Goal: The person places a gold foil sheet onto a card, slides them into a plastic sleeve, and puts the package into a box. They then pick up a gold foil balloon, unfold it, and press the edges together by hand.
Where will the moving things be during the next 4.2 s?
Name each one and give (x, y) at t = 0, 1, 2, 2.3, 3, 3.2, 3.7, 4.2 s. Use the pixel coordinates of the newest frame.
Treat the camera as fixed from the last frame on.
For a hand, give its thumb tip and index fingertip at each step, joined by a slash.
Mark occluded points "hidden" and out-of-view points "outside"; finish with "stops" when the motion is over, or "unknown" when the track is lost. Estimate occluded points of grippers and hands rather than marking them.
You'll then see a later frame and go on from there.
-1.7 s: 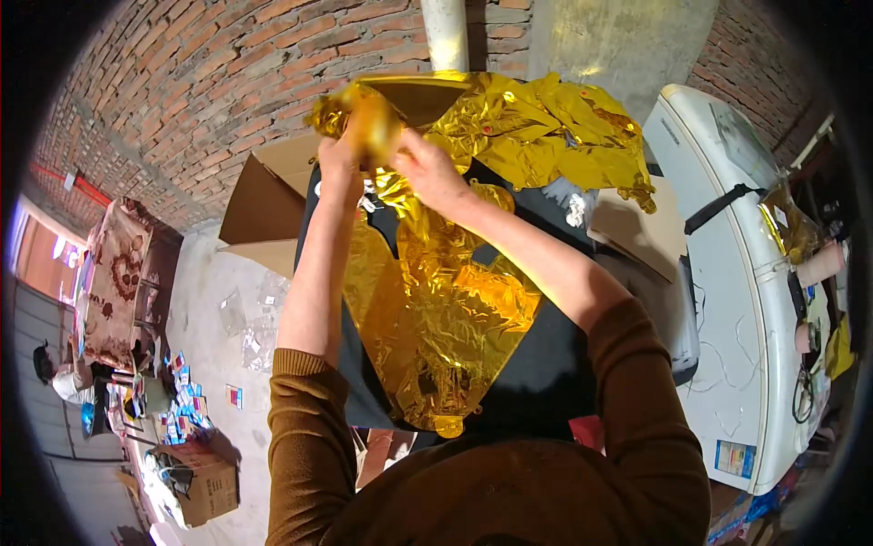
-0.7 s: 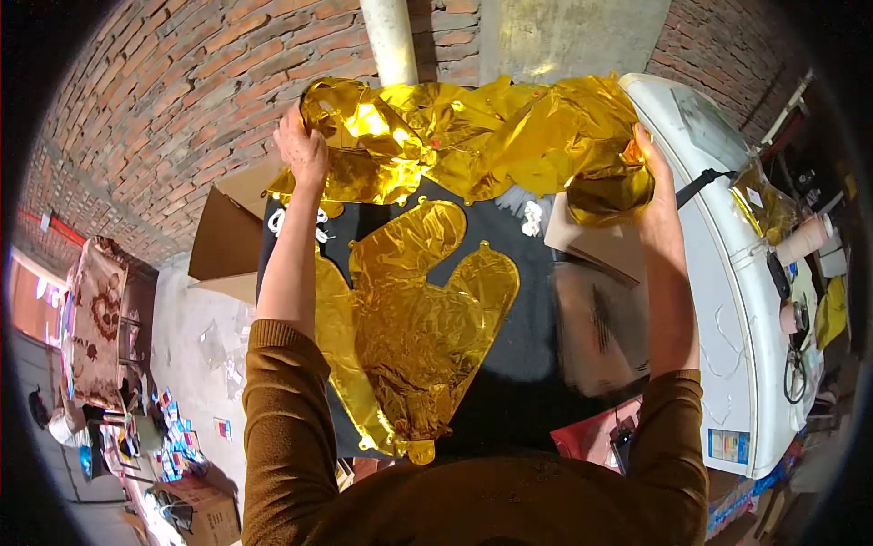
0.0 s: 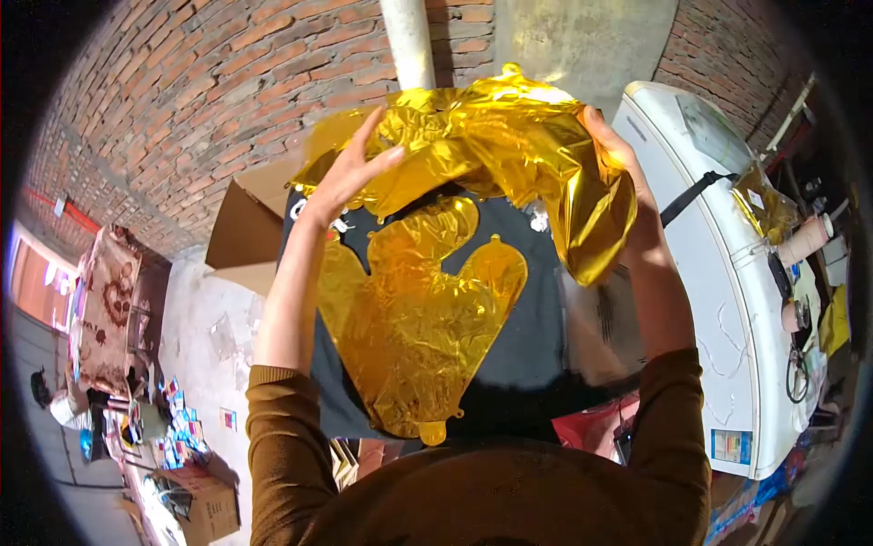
long gold foil balloon: (546, 153) (426, 324) (413, 319) (412, 321) (406, 346) stops
three-lobed gold foil balloon: (416, 325) (416, 325) (416, 325) (416, 325) (416, 325) (416, 325) (363, 339) (361, 339)
left hand: (403, 160)/(383, 113) (395, 411)/(400, 412) (408, 404)/(403, 432) (407, 405)/(402, 428) (377, 415)/(375, 407) (397, 434)/(397, 414) (411, 433)/(412, 414) (404, 423)/(407, 413)
right hand: (591, 107)/(545, 103) (466, 189)/(473, 179) (412, 210)/(418, 201) (411, 212)/(411, 197) (458, 330)/(445, 320) (462, 406)/(450, 393) (447, 419)/(436, 406) (447, 439)/(437, 429)

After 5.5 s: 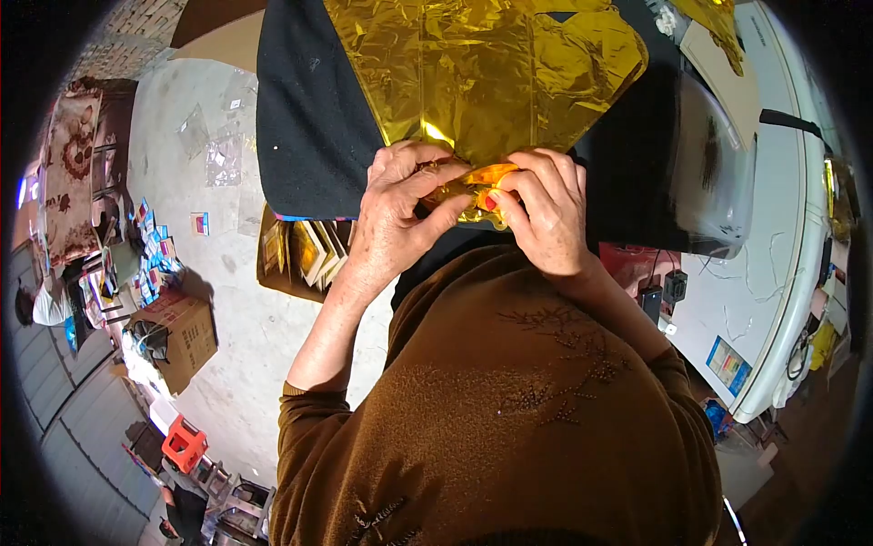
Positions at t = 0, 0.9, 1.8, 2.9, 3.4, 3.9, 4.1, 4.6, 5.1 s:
left hand: (464, 204)/(463, 171) (471, 191)/(466, 172) (458, 218)/(472, 191) (458, 220)/(468, 184) (387, 205)/(385, 195) (403, 197)/(390, 196) (427, 208)/(419, 210) (434, 218)/(425, 214) (438, 224)/(453, 188)
right hand: (496, 194)/(506, 185) (504, 199)/(513, 189) (505, 202)/(517, 175) (510, 224)/(501, 204) (507, 221)/(496, 202) (501, 216)/(495, 201) (511, 216)/(506, 201) stops

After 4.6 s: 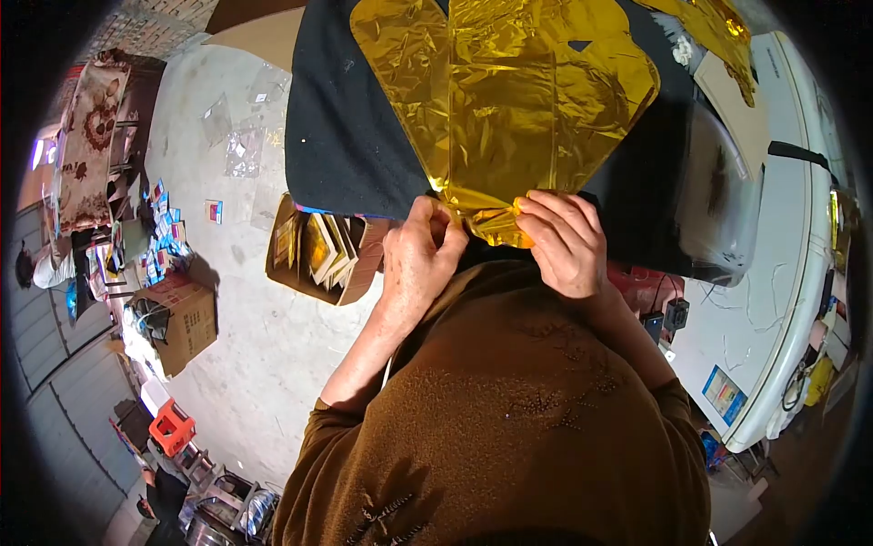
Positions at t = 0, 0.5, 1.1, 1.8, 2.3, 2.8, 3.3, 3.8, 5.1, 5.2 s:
long gold foil balloon: (502, 104) (503, 105) (506, 100) (514, 75) (521, 82) (515, 79) (510, 78) (512, 88) (515, 50) (519, 46)
three-lobed gold foil balloon: (416, 85) (420, 87) (423, 83) (423, 53) (430, 57) (427, 57) (427, 55) (426, 59) (421, 47) (423, 42)
left hand: (450, 224)/(441, 220) (454, 228)/(471, 195) (482, 242)/(493, 203) (482, 226)/(496, 203) (482, 216)/(494, 201) (475, 198)/(477, 185) (473, 197)/(474, 182) (477, 219)/(493, 204) (556, 151)/(551, 83) (557, 151)/(552, 83)
right hand: (532, 232)/(528, 218) (527, 230)/(522, 216) (528, 229)/(520, 207) (539, 233)/(545, 215) (552, 228)/(556, 212) (552, 232)/(559, 215) (552, 229)/(551, 218) (557, 237)/(556, 223) (563, 235)/(563, 222) (569, 234)/(569, 219)

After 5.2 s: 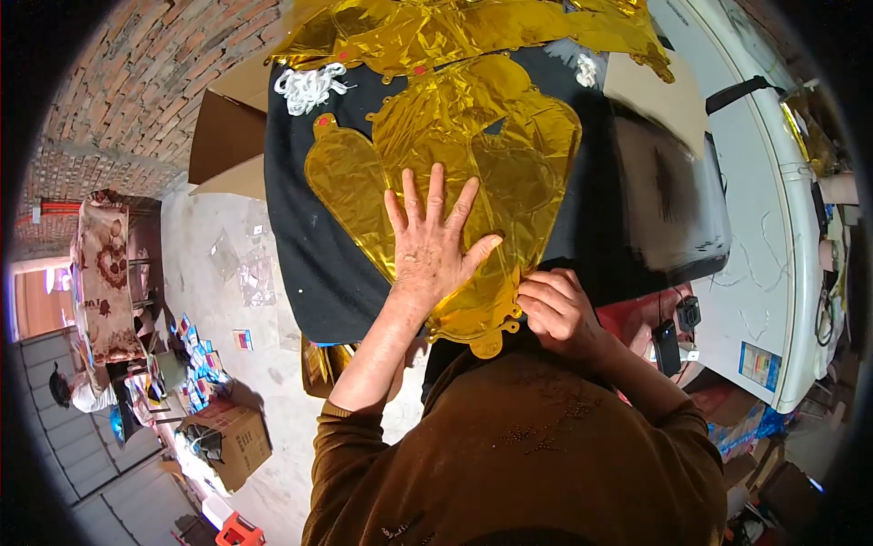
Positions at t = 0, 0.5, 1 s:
right hand: (531, 307)/(524, 296) (539, 180)/(555, 159) (547, 169)/(560, 164)

